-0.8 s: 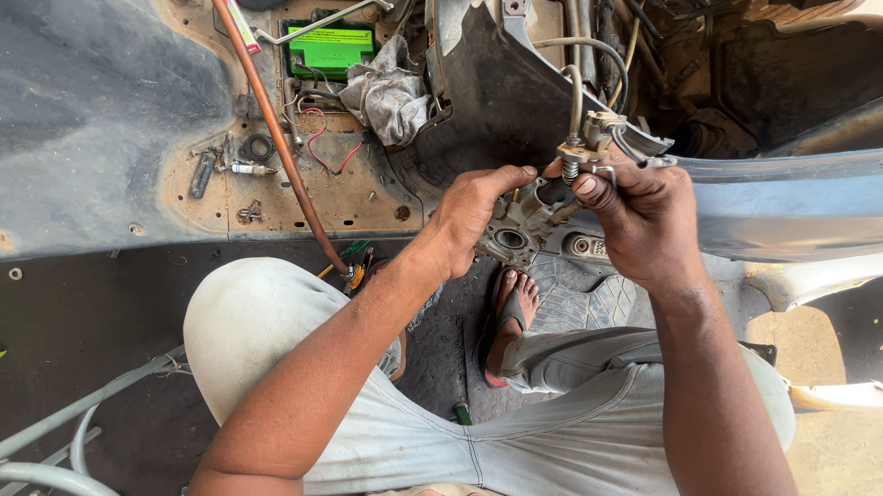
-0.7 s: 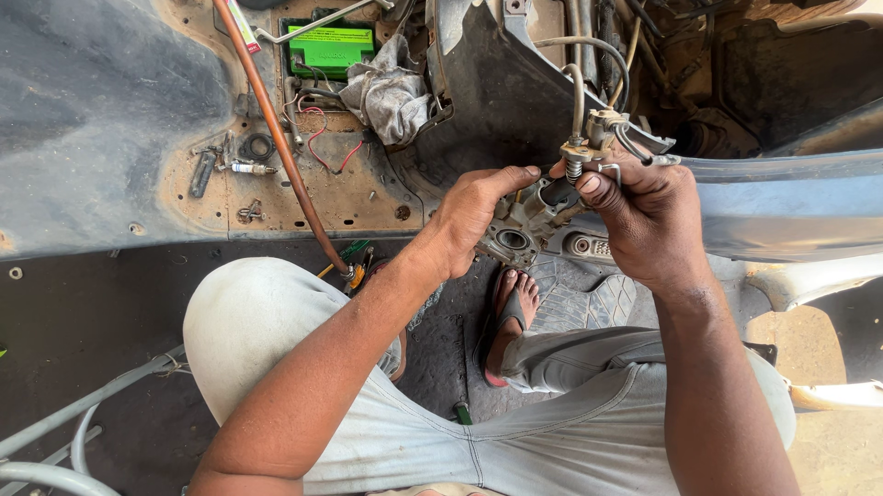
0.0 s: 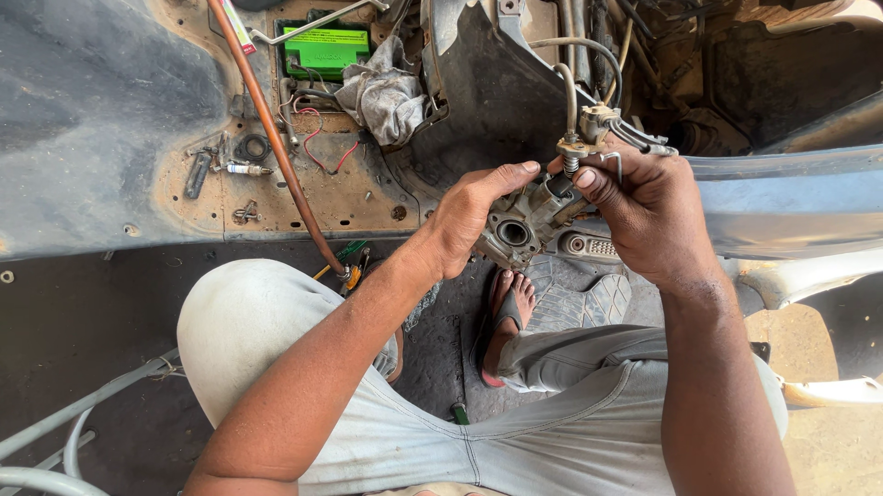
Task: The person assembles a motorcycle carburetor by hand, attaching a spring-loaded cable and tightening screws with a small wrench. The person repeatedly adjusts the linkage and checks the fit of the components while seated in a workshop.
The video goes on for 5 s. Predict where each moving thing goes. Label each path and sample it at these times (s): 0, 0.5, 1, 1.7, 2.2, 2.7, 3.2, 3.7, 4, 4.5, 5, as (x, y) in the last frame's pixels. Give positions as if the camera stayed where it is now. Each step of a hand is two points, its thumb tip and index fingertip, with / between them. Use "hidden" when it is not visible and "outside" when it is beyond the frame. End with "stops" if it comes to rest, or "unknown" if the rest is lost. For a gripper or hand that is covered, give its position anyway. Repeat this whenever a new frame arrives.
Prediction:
metal carburetor body: (526, 222) (528, 220) (521, 216) (524, 222) (521, 222) (517, 218) (526, 228) (533, 239) (534, 245) (536, 244) (541, 242)
spring-loaded throttle cable assembly with cap and hose: (577, 145) (576, 140) (571, 134) (576, 144) (570, 145) (562, 144) (564, 151) (568, 160) (573, 166) (578, 167) (582, 167)
thin metal rod tool with hooked end: (620, 168) (627, 169) (643, 163) (624, 169) (613, 167) (633, 162) (733, 158) hidden hidden hidden hidden
left hand: (525, 164)/(549, 183) (538, 168)/(553, 184) (534, 168)/(539, 187) (539, 175)/(537, 193) (535, 175)/(531, 198) (534, 173)/(527, 193) (532, 175)/(545, 206) (524, 170)/(578, 215) (531, 173)/(585, 217) (535, 179)/(578, 204) (546, 180)/(575, 207)
right hand: (574, 177)/(560, 170) (576, 175)/(569, 165) (592, 163)/(588, 151) (563, 178)/(567, 163) (558, 177)/(563, 167) (591, 167)/(584, 166) (756, 131)/(686, 152) (648, 161)/(622, 178) (588, 204)/(581, 191) (581, 208)/(577, 195) (585, 194)/(584, 189)

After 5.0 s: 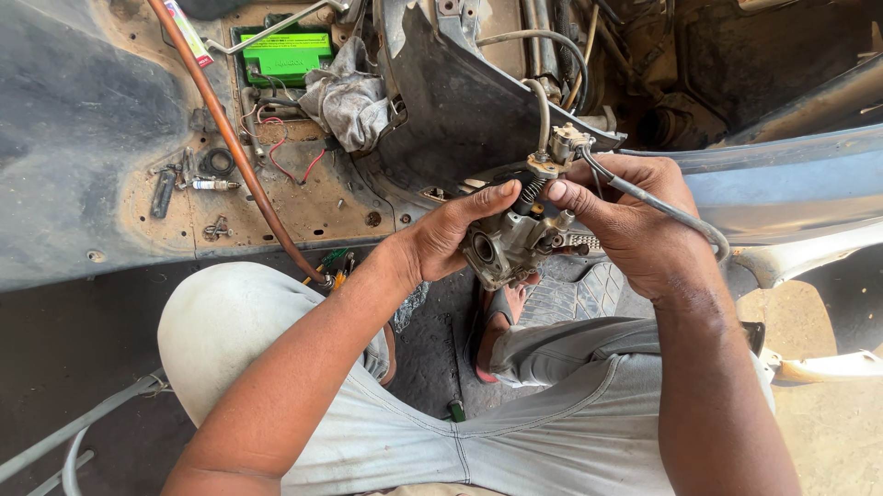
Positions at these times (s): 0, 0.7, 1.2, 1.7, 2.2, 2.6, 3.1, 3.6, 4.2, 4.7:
spring-loaded throttle cable assembly with cap and hose: (546, 164) (543, 164) (546, 182) (540, 183) (543, 184) (562, 197) (563, 198) (556, 202) (549, 207) (547, 209)
thin metal rod tool with hooked end: hidden hidden (602, 220) (628, 222) (654, 174) (670, 176) (791, 118) (749, 148) (668, 207) (649, 213)
left hand: (508, 180)/(546, 204) (504, 182)/(539, 210) (510, 207)/(523, 226) (499, 206)/(535, 216) (501, 197)/(554, 216) (519, 219)/(549, 233) (518, 225)/(541, 216) (511, 230)/(534, 211) (507, 233)/(526, 214) (502, 234)/(527, 212)
right hand: (549, 193)/(550, 186) (551, 187)/(543, 190) (617, 231)/(611, 226) (644, 209)/(609, 219) (665, 162)/(643, 174) (659, 176)/(668, 154) (782, 139)/(796, 129) (701, 213)/(705, 202) (592, 194)/(627, 180) (577, 197)/(607, 180)

